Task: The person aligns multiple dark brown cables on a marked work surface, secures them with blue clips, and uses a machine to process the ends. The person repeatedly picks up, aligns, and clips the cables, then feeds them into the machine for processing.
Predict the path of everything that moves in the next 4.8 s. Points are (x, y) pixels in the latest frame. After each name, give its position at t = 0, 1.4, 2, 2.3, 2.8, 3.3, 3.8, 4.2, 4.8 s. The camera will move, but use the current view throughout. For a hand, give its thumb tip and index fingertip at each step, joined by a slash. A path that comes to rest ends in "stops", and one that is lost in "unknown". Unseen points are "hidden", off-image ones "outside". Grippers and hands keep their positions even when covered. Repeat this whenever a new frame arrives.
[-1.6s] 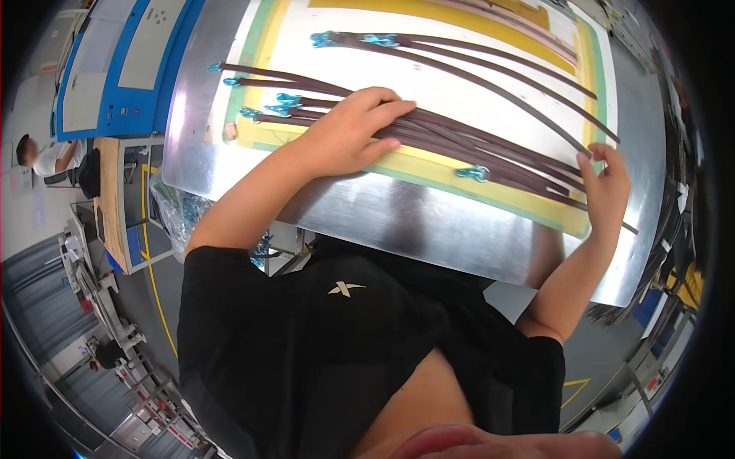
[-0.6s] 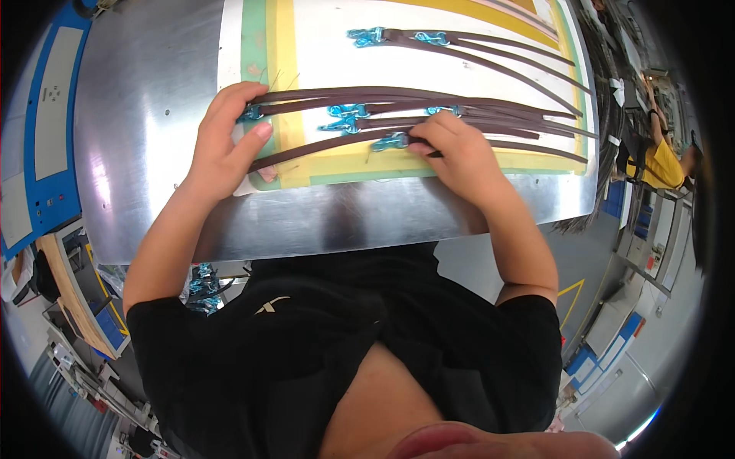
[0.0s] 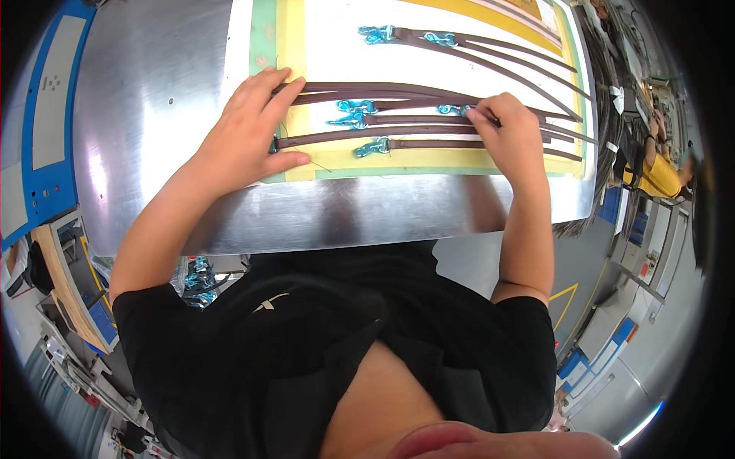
bunch of brown straps with blue clips: (436, 112) (449, 116) (448, 117) (449, 117) (448, 114) (444, 116) (453, 121) stops
left hand: (298, 154)/(300, 82) (294, 156)/(283, 135) (331, 153)/(321, 127) (336, 164)/(330, 135) (331, 163)/(321, 135) (330, 137)/(306, 100) (338, 138)/(343, 110) (324, 118)/(322, 104) (349, 160)/(349, 75)
right hand: (474, 115)/(480, 107) (432, 157)/(431, 140) (410, 125)/(413, 113) (420, 122)/(421, 109) (404, 136)/(402, 118) (376, 124)/(373, 102) (396, 129)/(390, 117) (395, 118)/(393, 101) (403, 136)/(409, 119)

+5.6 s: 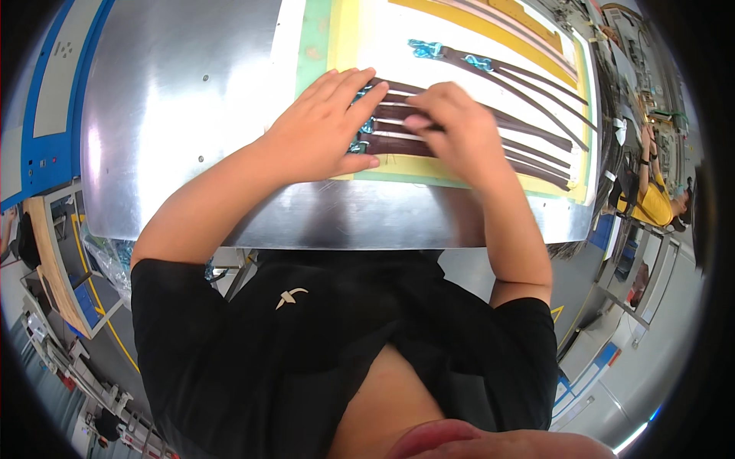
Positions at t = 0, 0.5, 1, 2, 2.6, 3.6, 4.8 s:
brown strap with blue clip: (517, 70) (508, 68) (510, 74) (502, 17) (492, 14) (492, 11) (511, 20)
brown strap with blue clip: (540, 92) (543, 92) (539, 87) (507, 62) stops
brown strap with blue clip: (514, 91) (514, 91) (500, 89) (494, 81) stops
small dark thread snips: hidden (476, 68) (511, 82) (502, 21) (456, 18) (453, 11) (436, 15)
left hand: (370, 155)/(383, 84) (402, 96)/(409, 57) (425, 68)/(430, 49) (417, 12)/outside (405, 21)/outside outside (384, 3)/outside
right hand: (416, 118)/(419, 101) (466, 70)/(466, 56) (498, 79)/(496, 66) (477, 16)/(484, 9) (447, 18)/(446, 6) (450, 6)/outside (447, 10)/outside

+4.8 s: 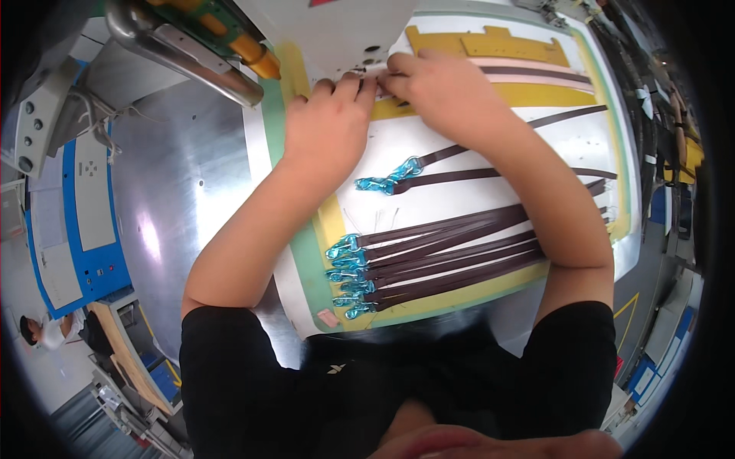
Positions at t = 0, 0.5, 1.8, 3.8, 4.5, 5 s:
small dark thread snips: (404, 102) (509, 97) hidden (409, 101) stops
left hand: (345, 114)/(364, 83) (346, 111)/(364, 79) (358, 100)/(369, 73) (370, 119)/(354, 84) stops
right hand: (413, 90)/(394, 81) (522, 88)/(503, 72) (569, 90)/(555, 77) (422, 91)/(410, 88) stops

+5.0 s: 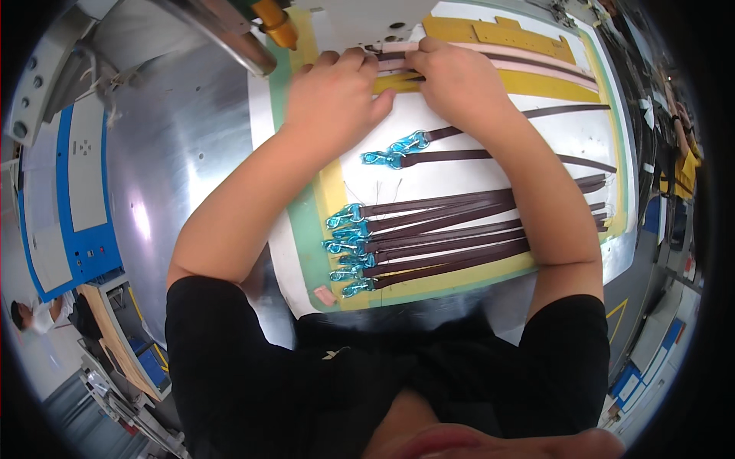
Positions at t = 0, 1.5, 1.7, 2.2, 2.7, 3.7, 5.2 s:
brown strap with blue clip: (494, 56) (504, 56) (500, 55) (477, 51) (471, 48) (471, 47) (455, 47)
white template board with taped edges: (450, 145) (478, 150) (481, 149) (469, 145) (472, 145) (484, 148) (497, 153)
small dark thread snips: (416, 79) (449, 71) (445, 72) hidden hidden hidden hidden
left hand: (384, 93)/(369, 61) (405, 89)/(385, 65) (423, 90)/(392, 61) (431, 94)/(388, 64) (445, 91)/(404, 49) (506, 104)/(468, 49) (538, 100)/(513, 61)
right hand: (431, 71)/(419, 68) (466, 72)/(446, 56) (461, 73)/(441, 57) (515, 73)/(496, 55) (532, 76)/(515, 57) (536, 79)/(516, 58) (569, 88)/(552, 67)

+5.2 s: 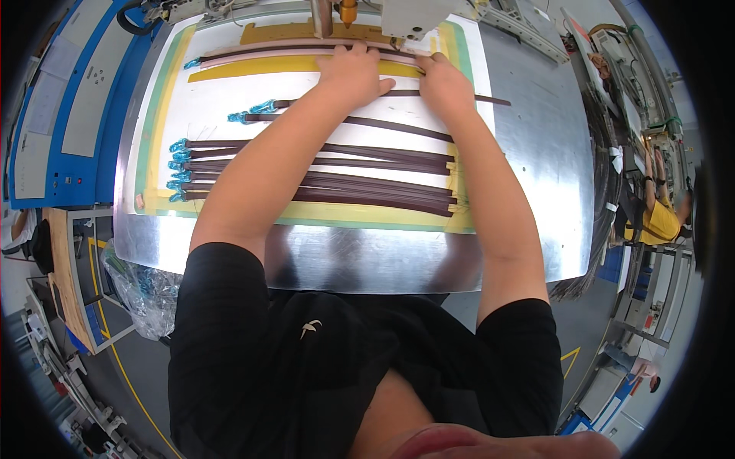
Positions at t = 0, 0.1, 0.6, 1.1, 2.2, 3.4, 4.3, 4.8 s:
brown strap with blue clip: (310, 47) (311, 47) (302, 46) (299, 47) (307, 48) (302, 49) (409, 55) (427, 57)
brown strap with blue clip: (367, 122) (367, 122) (367, 122) (367, 122) (367, 122) (367, 122) (403, 106) (413, 107)
white template board with taped edges: (308, 112) (309, 113) (306, 113) (304, 115) (301, 113) (300, 112) (373, 120) (388, 120)
small dark thread snips: hidden hidden hidden hidden (411, 60) (417, 75) (392, 84) (383, 62)
left hand: (390, 84)/(371, 55) (392, 84)/(374, 55) (391, 87)/(373, 53) (382, 84)/(364, 50) (217, 74)/(218, 57) (217, 70)/(212, 60) (311, 80)/(314, 61) (342, 85)/(341, 51)
right hand: (432, 73)/(420, 59) (428, 73)/(417, 59) (413, 79)/(415, 62) (410, 77)/(415, 59) (415, 68)/(417, 52) (413, 77)/(420, 60) (388, 88)/(383, 76) (384, 61)/(378, 49)

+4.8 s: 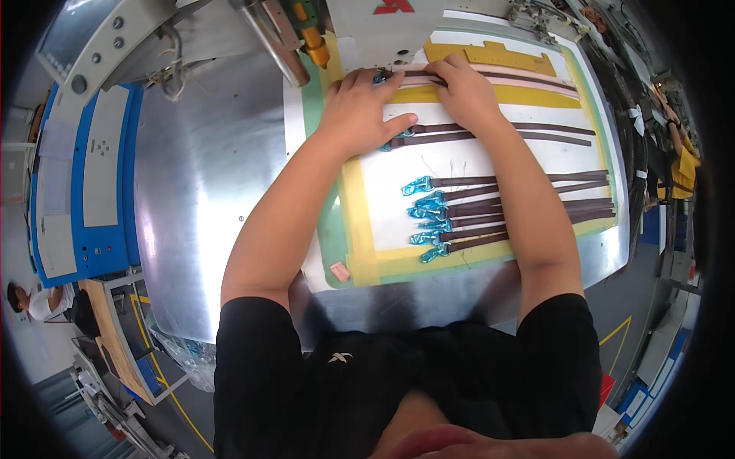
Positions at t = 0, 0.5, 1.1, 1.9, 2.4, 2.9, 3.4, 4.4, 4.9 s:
brown strap with blue clip: (488, 75) (482, 73) (479, 73) (479, 72) (474, 72) (475, 72) (482, 73) (471, 77) (449, 75)
small dark thread snips: (440, 84) (434, 88) (422, 93) (422, 95) (419, 95) (419, 92) hidden hidden hidden
left hand: (407, 117)/(395, 77) (374, 99)/(364, 74) (385, 110)/(371, 75) (385, 111)/(371, 76) (386, 108)/(371, 77) (389, 108)/(373, 75) (387, 109)/(372, 76) (385, 111)/(367, 85) (402, 107)/(380, 80)
right hand: (441, 83)/(430, 69) (436, 88)/(427, 69) (424, 93)/(411, 78) (425, 95)/(412, 80) (425, 93)/(412, 78) (434, 90)/(416, 77) (445, 93)/(431, 80) (482, 95)/(468, 83) (473, 93)/(458, 81)

